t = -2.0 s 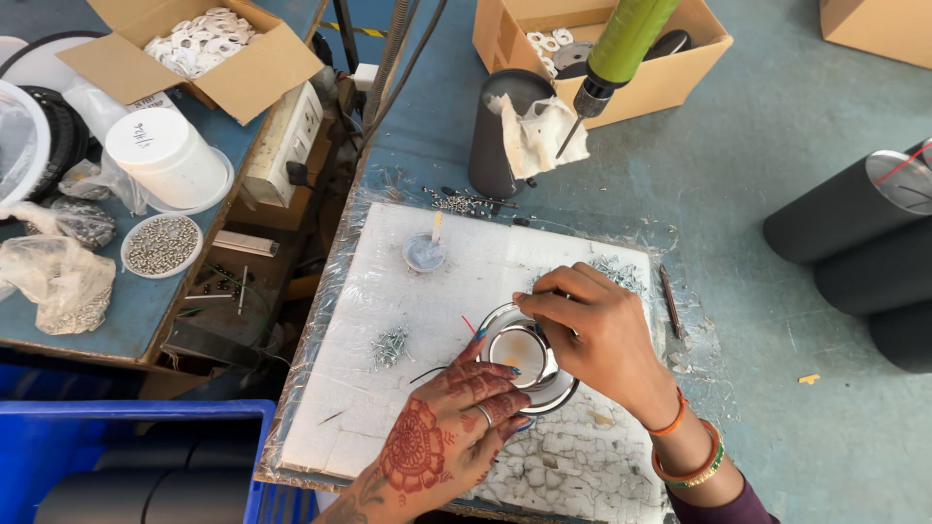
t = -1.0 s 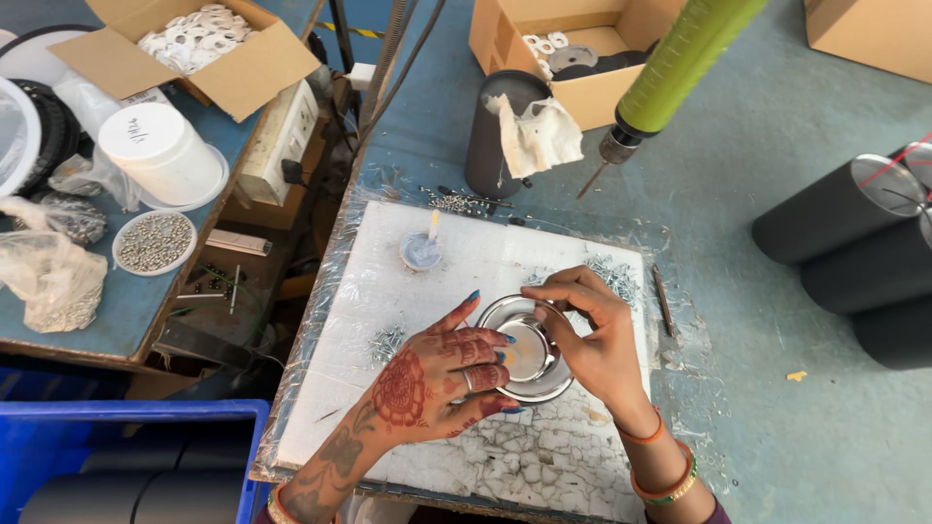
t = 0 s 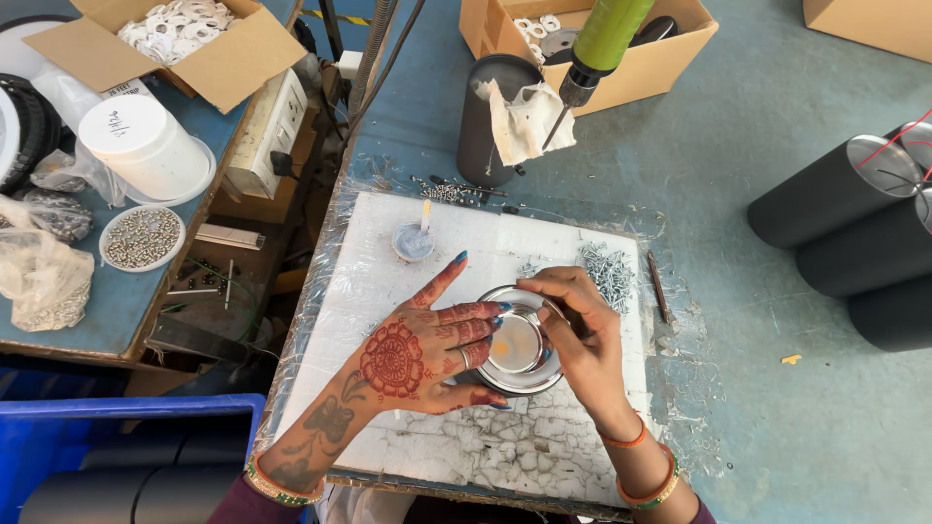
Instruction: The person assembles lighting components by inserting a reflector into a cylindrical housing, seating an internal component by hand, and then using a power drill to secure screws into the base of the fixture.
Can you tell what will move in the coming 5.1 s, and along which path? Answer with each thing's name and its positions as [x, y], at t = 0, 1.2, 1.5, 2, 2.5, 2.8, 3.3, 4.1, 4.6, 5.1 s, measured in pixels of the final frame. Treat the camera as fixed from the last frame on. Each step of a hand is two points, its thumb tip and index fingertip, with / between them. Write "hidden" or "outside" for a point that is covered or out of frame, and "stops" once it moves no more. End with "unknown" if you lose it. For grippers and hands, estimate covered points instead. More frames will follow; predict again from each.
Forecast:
left hand: [501, 408]/[478, 356] [490, 350]/[511, 328] [489, 306]/[515, 251] [487, 310]/[488, 289] [479, 321]/[491, 274] [475, 324]/[486, 281] [473, 326]/[487, 276] [473, 330]/[484, 280] [474, 331]/[489, 275] [472, 338]/[488, 282]
right hand: [547, 316]/[524, 290] [527, 307]/[517, 264] [528, 332]/[528, 286] [545, 289]/[536, 272] [528, 285]/[516, 268] [528, 296]/[511, 274] [526, 293]/[510, 274] [527, 295]/[513, 282] [527, 304]/[510, 284] [518, 301]/[504, 284]

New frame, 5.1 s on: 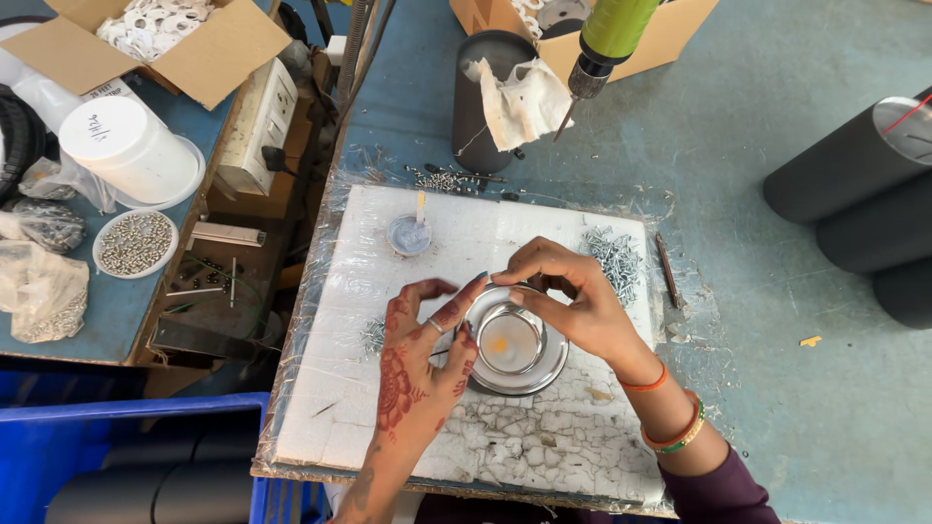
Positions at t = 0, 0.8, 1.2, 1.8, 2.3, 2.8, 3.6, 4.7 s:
left hand: [467, 340]/[480, 282] [463, 331]/[500, 282] [471, 344]/[487, 270] [479, 346]/[499, 274] [486, 339]/[518, 275] [482, 353]/[509, 277] [479, 357]/[484, 290] [474, 341]/[467, 276]
right hand: [514, 300]/[498, 283] [552, 318]/[528, 288] [540, 315]/[523, 282] [548, 312]/[532, 285] [549, 310]/[533, 293] [528, 298]/[525, 286] [550, 308]/[545, 281] [522, 305]/[488, 268]

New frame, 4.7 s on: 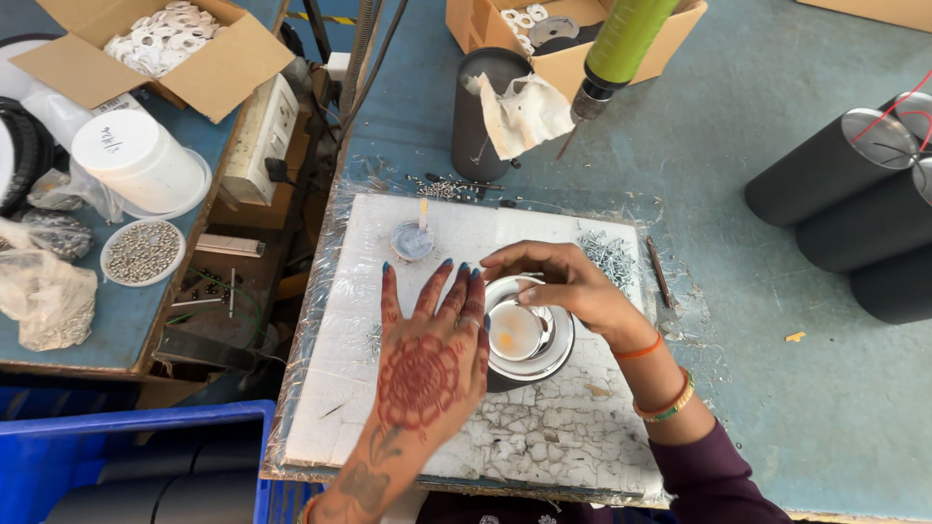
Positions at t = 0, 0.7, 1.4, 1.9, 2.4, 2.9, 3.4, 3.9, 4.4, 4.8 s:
chrome reflector: [521, 329] [522, 333] [514, 334] [513, 322] [518, 310] [627, 320] [606, 369] stops
black cylindrical lamp housing: [514, 345] [509, 347] [503, 340] [508, 330] [498, 339] [505, 365] [513, 390] [497, 396] [454, 365] [458, 362]
left hand: [479, 336]/[471, 274] [481, 324]/[489, 278] [494, 409]/[503, 265] [536, 382]/[469, 283] [495, 406]/[472, 266] [512, 429]/[486, 308] [513, 452]/[503, 334] [482, 459]/[492, 339] [427, 454]/[461, 332] [427, 448]/[465, 327]
right hand: [524, 301]/[490, 267] [551, 378]/[550, 336] [517, 391]/[516, 348] [551, 401]/[498, 349] [575, 348]/[572, 326] [644, 371]/[642, 360] [602, 422]/[605, 403] [614, 424]/[585, 354] [611, 427]/[584, 349] [605, 423]/[579, 348]

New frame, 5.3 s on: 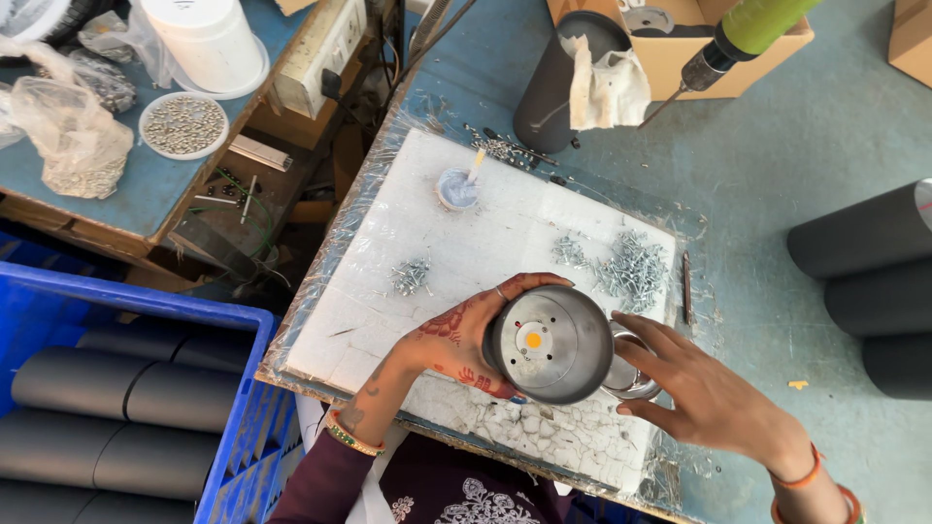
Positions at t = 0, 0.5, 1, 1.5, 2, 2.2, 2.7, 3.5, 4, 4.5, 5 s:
chrome reflector: [632, 364] [699, 354] [680, 325] [563, 325] [554, 320] [561, 316] [567, 317] [567, 322] [569, 326] [564, 330] [570, 334]
black cylindrical lamp housing: [548, 344] [548, 339] [548, 332] [534, 347] [529, 347] [531, 347] [529, 350] [531, 349] [554, 337] [560, 334] [563, 337]
left hand: [519, 405]/[564, 283] [516, 401]/[560, 281] [525, 397]/[560, 274] [516, 392]/[530, 277] [505, 387]/[534, 283] [506, 386]/[529, 280] [510, 389]/[515, 285] [509, 388]/[521, 279] [539, 339]/[537, 270] [533, 298]/[561, 264] [534, 319]/[575, 267]
right hand: [617, 412]/[600, 345] [721, 433]/[689, 306] [720, 416]/[630, 286] [609, 377]/[524, 307] [590, 349]/[526, 298] [591, 353]/[528, 294] [601, 368]/[531, 273] [606, 373]/[537, 291] [616, 383]/[567, 252] [603, 335]/[586, 284] [609, 334]/[597, 290]

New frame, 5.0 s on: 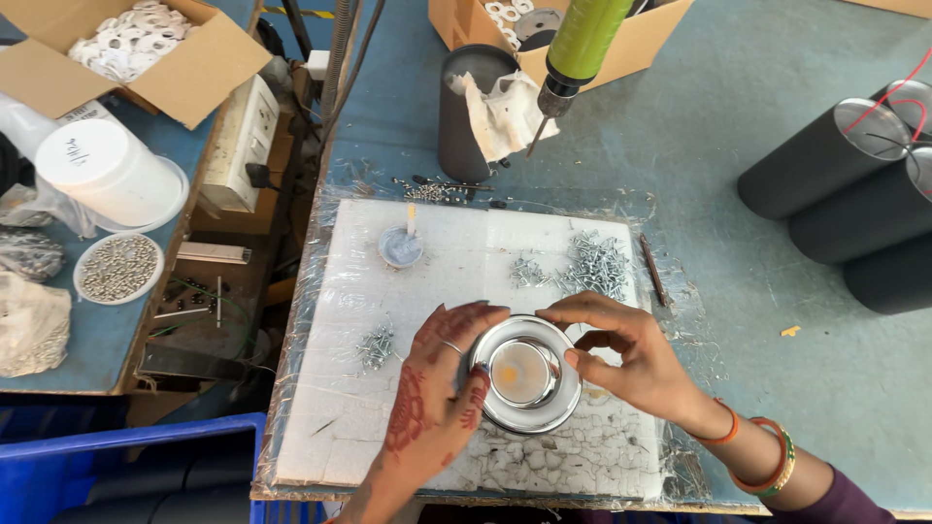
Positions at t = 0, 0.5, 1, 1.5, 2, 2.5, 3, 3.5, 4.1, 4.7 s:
left hand: [481, 371]/[503, 310] [483, 376]/[509, 306] [486, 377]/[509, 304] [486, 381]/[512, 305] [501, 392]/[506, 308] [503, 370]/[530, 302] [481, 368]/[506, 296] [498, 398]/[489, 321] [492, 356]/[494, 287] [479, 337]/[513, 309]
right hand: [567, 357]/[543, 316] [568, 357]/[548, 316] [546, 368]/[532, 313] [559, 352]/[535, 309] [555, 341]/[531, 307] [564, 347]/[536, 304] [557, 343]/[537, 307] [540, 327]/[523, 306] [553, 353]/[539, 307] [542, 430]/[561, 408]

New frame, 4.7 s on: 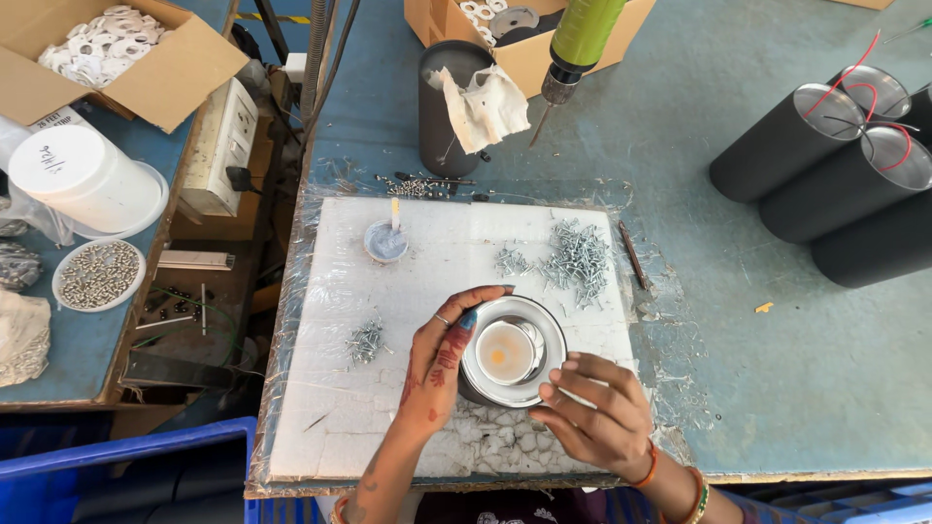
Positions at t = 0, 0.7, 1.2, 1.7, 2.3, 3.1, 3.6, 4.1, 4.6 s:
left hand: [465, 320]/[498, 294] [511, 298]/[534, 303] [511, 294]/[533, 297] [501, 290]/[530, 305] [483, 306]/[500, 288] [503, 425]/[470, 346] [505, 338]/[441, 251] [451, 336]/[469, 341] [446, 337]/[466, 348]
right hand: [530, 411]/[547, 388] [484, 411]/[489, 394] [501, 409]/[510, 389] [495, 413]/[506, 410] [501, 419]/[509, 408] [528, 402]/[558, 343] [580, 456]/[550, 254] [564, 343]/[519, 304] [554, 334]/[512, 306]

